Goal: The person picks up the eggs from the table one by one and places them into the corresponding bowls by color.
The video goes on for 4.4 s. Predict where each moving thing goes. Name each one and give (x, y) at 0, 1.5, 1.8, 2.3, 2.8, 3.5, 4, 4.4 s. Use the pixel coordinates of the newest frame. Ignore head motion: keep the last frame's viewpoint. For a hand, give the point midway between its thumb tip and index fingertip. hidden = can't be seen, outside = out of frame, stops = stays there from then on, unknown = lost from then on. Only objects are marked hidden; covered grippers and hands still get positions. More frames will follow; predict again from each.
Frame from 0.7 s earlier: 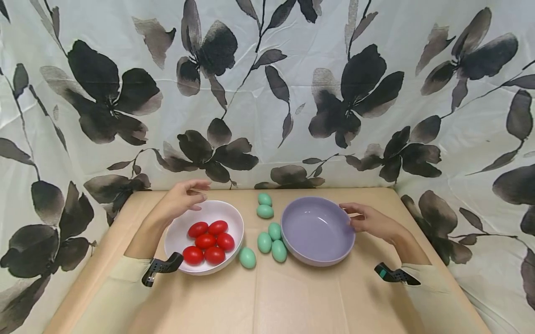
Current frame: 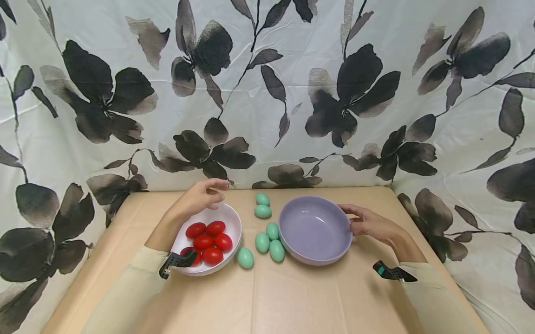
left hand: (224, 192) (262, 196) (265, 200) (264, 202) (265, 212) (264, 216) (266, 207) (268, 202)

